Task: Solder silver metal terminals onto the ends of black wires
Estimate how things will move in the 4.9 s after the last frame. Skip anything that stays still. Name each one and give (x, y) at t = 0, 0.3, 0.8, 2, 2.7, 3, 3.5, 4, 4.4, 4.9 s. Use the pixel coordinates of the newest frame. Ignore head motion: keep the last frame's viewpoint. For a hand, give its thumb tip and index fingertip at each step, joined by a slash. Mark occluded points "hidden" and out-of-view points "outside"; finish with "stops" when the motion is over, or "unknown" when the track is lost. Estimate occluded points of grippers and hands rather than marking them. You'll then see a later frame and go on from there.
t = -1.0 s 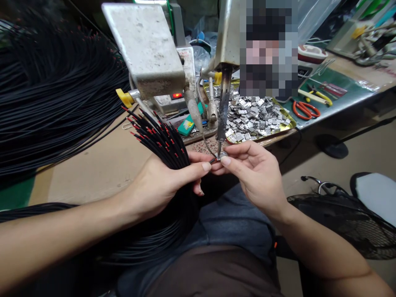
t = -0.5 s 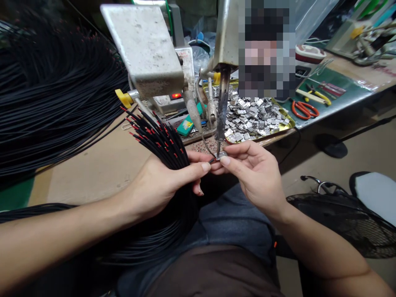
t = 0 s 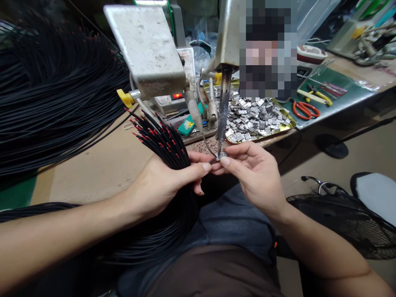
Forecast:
bundle of black wires with red tips: (169, 150) (169, 150) (170, 151) (171, 151) (175, 156) (176, 160) (195, 184) (180, 168) (179, 169) (178, 166)
silver metal terminal: (222, 157) (221, 158) (220, 161) (221, 160) (221, 165) (235, 166) hidden hidden hidden hidden
left hand: (216, 166)/(211, 163) (216, 167)/(211, 163) (219, 169)/(214, 164) (218, 169)/(214, 165) (220, 174)/(217, 170) (224, 174)/(215, 185) (233, 201)/(218, 219) (230, 188)/(220, 201) (227, 187)/(220, 193) (226, 184)/(220, 181)
right hand: (221, 159)/(226, 154) (220, 159)/(227, 155) (220, 161)/(227, 158) (221, 163)/(229, 158) (219, 166)/(228, 163) (233, 171)/(235, 168) (213, 188)/(214, 183) (217, 187)/(224, 178) (222, 189)/(233, 180) (261, 131)/(262, 130)

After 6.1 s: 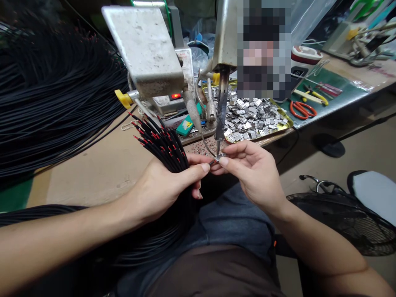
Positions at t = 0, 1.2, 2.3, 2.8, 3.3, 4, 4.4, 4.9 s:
bundle of black wires with red tips: (168, 151) (167, 149) (167, 151) (168, 152) (168, 151) (170, 154) (176, 161) (192, 179)
silver metal terminal: (220, 158) (221, 156) (219, 160) (220, 159) (220, 159) (220, 161) (228, 166) hidden
left hand: (215, 167)/(211, 164) (215, 165)/(209, 162) (215, 167)/(210, 164) (216, 168)/(210, 164) (216, 168)/(210, 165) (218, 171)/(213, 167) (221, 174)/(217, 181) (226, 203)/(216, 209)
right hand: (218, 162)/(225, 154) (221, 158)/(225, 151) (219, 162)/(226, 158) (220, 162)/(227, 157) (220, 162)/(227, 157) (219, 163)/(227, 160) (226, 166)/(231, 162) (206, 195)/(211, 190)

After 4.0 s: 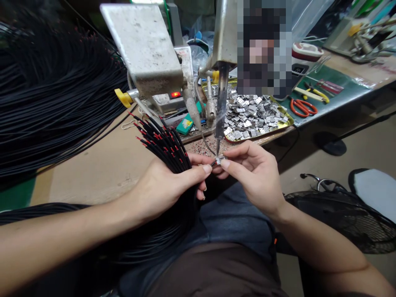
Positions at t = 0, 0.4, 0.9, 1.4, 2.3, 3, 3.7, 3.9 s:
bundle of black wires with red tips: (170, 152) (176, 159) (192, 177) (175, 158) (174, 160) (169, 150) stops
silver metal terminal: (220, 159) (228, 164) hidden hidden hidden hidden hidden hidden
silver metal terminal: hidden hidden hidden hidden (253, 129) (219, 158) (221, 155) (221, 155)
left hand: (217, 168)/(213, 165) (221, 172)/(217, 179) (226, 201)/(216, 207) (223, 179)/(216, 183) (222, 179)/(218, 170) (214, 164)/(211, 161) stops
right hand: (219, 161)/(227, 158) (226, 164)/(231, 159) (206, 193)/(211, 188) (221, 184)/(231, 178) (254, 132)/(253, 130) (218, 159)/(220, 152) (221, 157)/(226, 152) (221, 156)/(226, 152)

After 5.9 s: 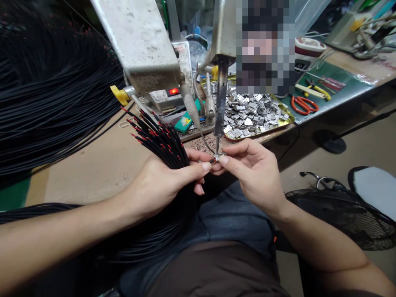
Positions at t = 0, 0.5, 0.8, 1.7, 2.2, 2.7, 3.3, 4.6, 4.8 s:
bundle of black wires with red tips: (167, 147) (167, 147) (168, 147) (168, 149) (173, 156) (187, 173) (178, 163) (174, 161) (174, 159)
left hand: (217, 164)/(212, 162) (216, 162)/(211, 161) (217, 163)/(212, 162) (216, 164)/(214, 164) (220, 171)/(216, 173) (229, 191)/(218, 207) (228, 186)/(218, 196) (224, 180)/(214, 182) (223, 179)/(215, 170)
right hand: (220, 157)/(225, 153) (219, 157)/(226, 153) (220, 158)/(227, 154) (218, 160)/(226, 156) (221, 165)/(227, 158) (215, 183)/(214, 172) (215, 190)/(226, 176) (230, 156)/(237, 156) (263, 122)/(266, 118)

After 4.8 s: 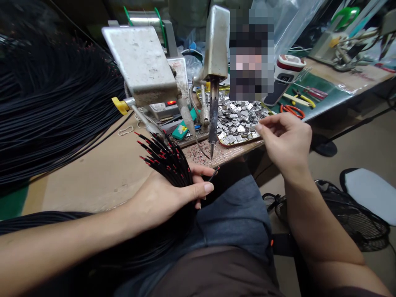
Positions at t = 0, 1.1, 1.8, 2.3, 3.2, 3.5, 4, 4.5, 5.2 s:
bundle of black wires with red tips: (172, 166) (165, 156) stops
left hand: (218, 183)/(211, 175) (210, 173)/(206, 165) (206, 171)/(205, 164) (206, 170)/(205, 165) (207, 168)/(204, 164) (204, 167)/(203, 163) (206, 168)/(204, 163) (205, 168)/(203, 163) (208, 173)/(205, 166)
right hand: (254, 129)/(256, 125) (221, 160)/(221, 154) (217, 158)/(219, 152) (215, 162)/(214, 155) (215, 162)/(219, 155) (215, 161)/(218, 154) (215, 162)/(218, 154) (215, 162)/(219, 155) (212, 166)/(219, 159)

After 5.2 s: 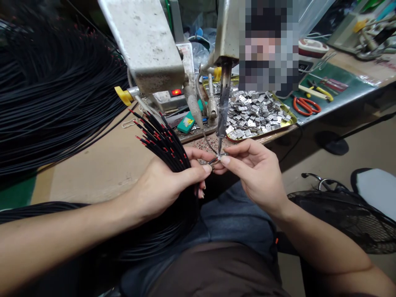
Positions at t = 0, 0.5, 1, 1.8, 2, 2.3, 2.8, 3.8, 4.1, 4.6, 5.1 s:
bundle of black wires with red tips: (170, 150) (170, 151) (170, 151) (170, 152) (174, 154) (177, 159) (196, 182) (179, 165) (180, 168) (175, 165) (178, 169)
left hand: (215, 169)/(211, 161) (218, 169)/(211, 160) (219, 170)/(213, 161) (219, 170)/(213, 161) (222, 173)/(215, 164) (224, 171)/(219, 170) (235, 202)/(222, 213) (227, 187)/(219, 194) (230, 193)/(219, 198) (226, 186)/(220, 184) (226, 192)/(213, 197)
right hand: (219, 161)/(227, 154) (221, 159)/(228, 155) (220, 159)/(228, 155) (220, 161)/(228, 157) (217, 165)/(227, 157) (226, 162)/(231, 156) (212, 186)/(216, 184) (216, 180)/(224, 181) (218, 188)/(226, 175) (227, 182)/(238, 180) (216, 184)/(226, 189)

